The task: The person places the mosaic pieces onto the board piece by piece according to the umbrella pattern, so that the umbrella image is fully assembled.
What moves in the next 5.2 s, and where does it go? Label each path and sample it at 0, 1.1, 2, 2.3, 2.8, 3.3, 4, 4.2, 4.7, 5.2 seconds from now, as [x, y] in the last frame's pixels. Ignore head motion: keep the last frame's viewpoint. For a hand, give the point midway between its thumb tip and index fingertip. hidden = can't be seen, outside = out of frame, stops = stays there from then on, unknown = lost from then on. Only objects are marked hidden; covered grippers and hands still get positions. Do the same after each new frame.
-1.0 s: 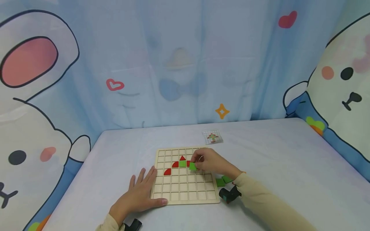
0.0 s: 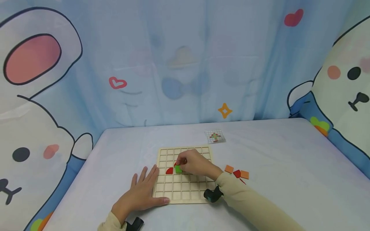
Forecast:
orange square tile: [229, 169] [229, 169] hidden hidden hidden [220, 159] [200, 165] [193, 166] [186, 169] [184, 170]
right hand: [189, 165] [188, 165] [219, 157] [228, 161] [235, 167] [228, 158] [209, 161] [204, 163] [196, 166] [196, 167]

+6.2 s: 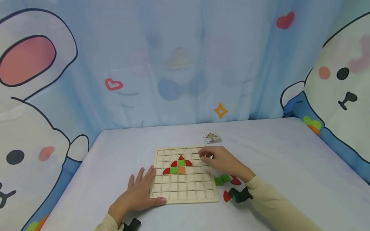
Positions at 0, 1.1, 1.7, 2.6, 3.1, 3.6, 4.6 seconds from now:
green square tile: [225, 178] [225, 176] [221, 170] [198, 164] [192, 168] stops
right hand: [210, 155] [231, 177] [229, 167] [210, 161] [203, 165] [201, 166] [208, 162]

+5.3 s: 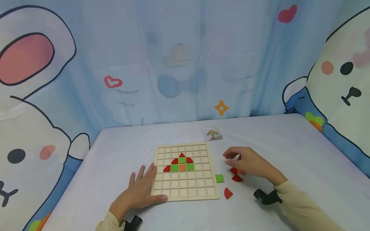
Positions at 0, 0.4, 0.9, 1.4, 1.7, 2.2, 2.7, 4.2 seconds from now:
red quarter-circle tile: [234, 171] [234, 171] [231, 168] [224, 159] [213, 159] [200, 162] [198, 166] [198, 167]
right hand: [233, 159] [242, 167] [239, 167] [232, 157] [223, 157] [211, 160] [209, 163] [219, 167]

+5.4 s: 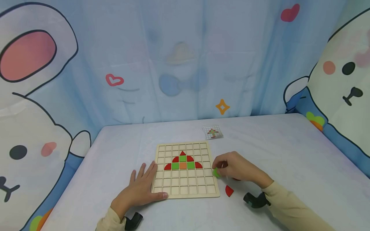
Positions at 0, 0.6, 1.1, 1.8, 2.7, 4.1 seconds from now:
green square tile: [217, 173] [207, 167] [196, 169] [186, 172] [183, 173] [183, 173]
right hand: [224, 169] [216, 165] [207, 166] [197, 169] [196, 169] [229, 161]

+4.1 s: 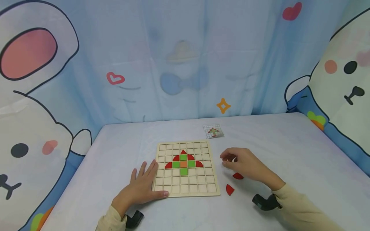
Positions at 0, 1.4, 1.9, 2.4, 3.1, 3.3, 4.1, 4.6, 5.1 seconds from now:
orange square tile: hidden [234, 160] [218, 162] [200, 169] [186, 178] stops
right hand: [230, 160] [242, 159] [227, 159] [210, 166] [197, 174] [197, 175] [196, 178] [199, 172] [224, 164]

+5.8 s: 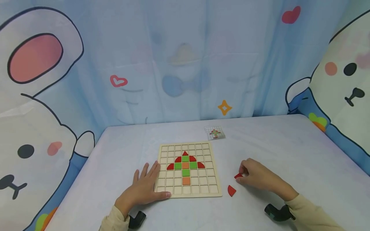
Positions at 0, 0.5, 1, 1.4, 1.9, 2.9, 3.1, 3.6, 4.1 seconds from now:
red quarter-circle tile: [238, 176] [237, 170] [223, 171] [210, 174] [196, 182] [186, 188] stops
right hand: [246, 175] [244, 169] [231, 169] [220, 172] [206, 178] [198, 185] [198, 185] [198, 183] [221, 174]

